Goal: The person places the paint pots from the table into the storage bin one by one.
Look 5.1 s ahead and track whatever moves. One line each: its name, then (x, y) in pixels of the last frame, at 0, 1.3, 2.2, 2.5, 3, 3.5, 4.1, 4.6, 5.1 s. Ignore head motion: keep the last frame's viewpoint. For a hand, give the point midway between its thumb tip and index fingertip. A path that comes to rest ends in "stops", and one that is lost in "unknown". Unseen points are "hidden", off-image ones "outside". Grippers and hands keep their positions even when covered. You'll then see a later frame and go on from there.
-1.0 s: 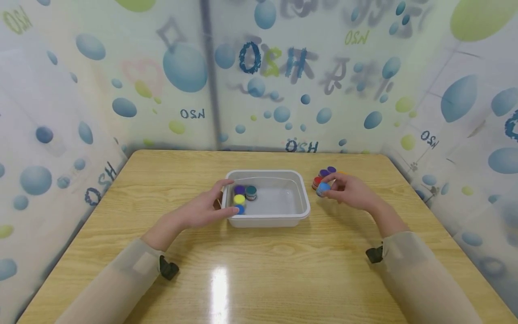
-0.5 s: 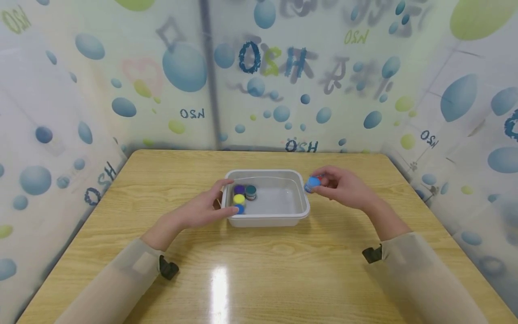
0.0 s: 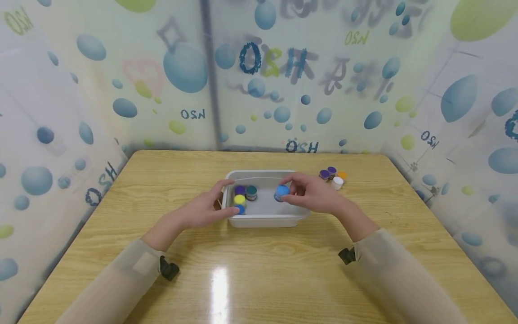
paint pot with light blue lid: (282, 193) (254, 199) stops
right hand: (277, 194) (248, 198) (248, 200) (249, 200) (248, 200) (253, 187) (303, 182) (330, 187) (335, 184)

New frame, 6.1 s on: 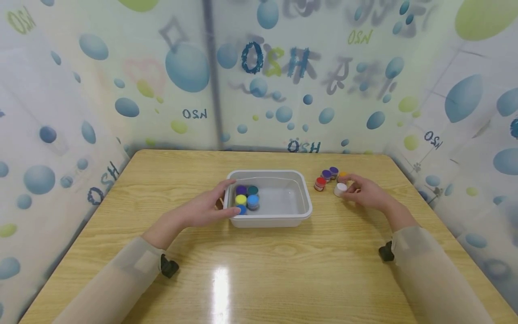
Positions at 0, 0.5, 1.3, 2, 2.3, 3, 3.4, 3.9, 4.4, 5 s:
paint pot with white lid: (340, 189) (341, 191) (330, 185) (301, 186) (289, 190) (270, 194) (257, 202) (255, 208) stops
right hand: (336, 189) (336, 191) (327, 186) (299, 189) (286, 193) (266, 197) (253, 203) (251, 208) stops

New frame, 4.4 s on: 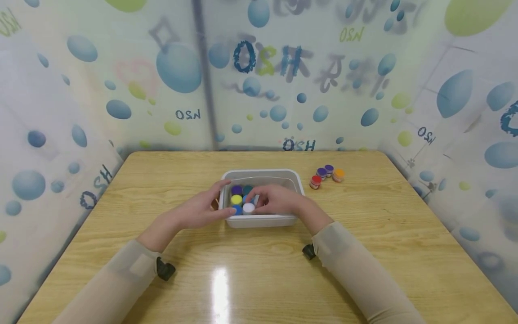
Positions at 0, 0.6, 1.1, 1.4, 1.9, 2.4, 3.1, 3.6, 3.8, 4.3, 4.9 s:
right hand: (245, 210) (245, 210) (245, 210) (245, 210) (245, 209) (246, 198) (280, 188) (310, 191) (321, 192) (340, 188) (340, 176)

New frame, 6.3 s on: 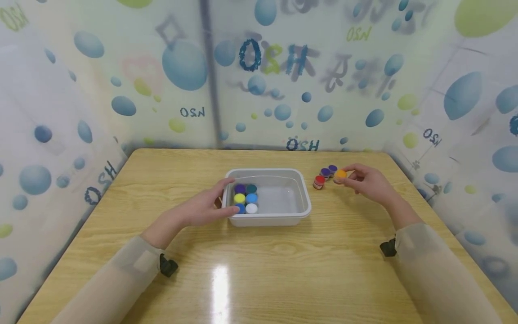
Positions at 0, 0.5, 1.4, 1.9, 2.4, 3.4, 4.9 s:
paint pot with orange lid: (340, 176) (315, 173) (270, 178) (263, 180) (264, 186) (265, 189) (264, 191)
right hand: (336, 177) (310, 175) (265, 179) (257, 181) (257, 188) stops

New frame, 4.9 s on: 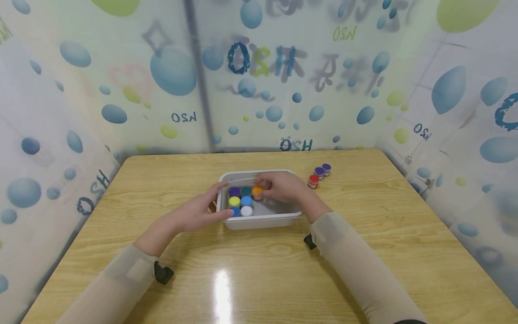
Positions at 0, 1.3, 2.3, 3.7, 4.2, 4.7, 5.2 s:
paint pot with red lid: (313, 182) (313, 182) (313, 182) (315, 174) (289, 181) (266, 188) (256, 190)
right hand: (252, 191) (315, 176) (312, 180) (309, 175) (285, 181) (260, 188) (250, 189)

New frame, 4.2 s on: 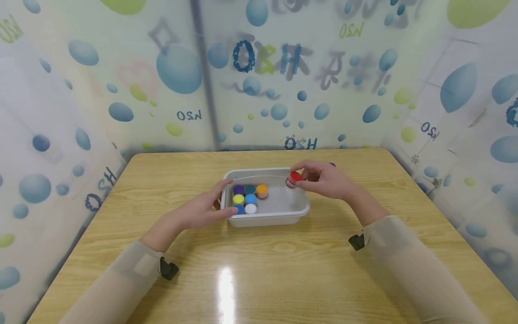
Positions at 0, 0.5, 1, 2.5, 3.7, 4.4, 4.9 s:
paint pot with red lid: (294, 180) (270, 186) (261, 188) (263, 200) stops
right hand: (289, 180) (265, 187) (254, 188) (254, 200) (261, 183) (307, 179) (323, 180)

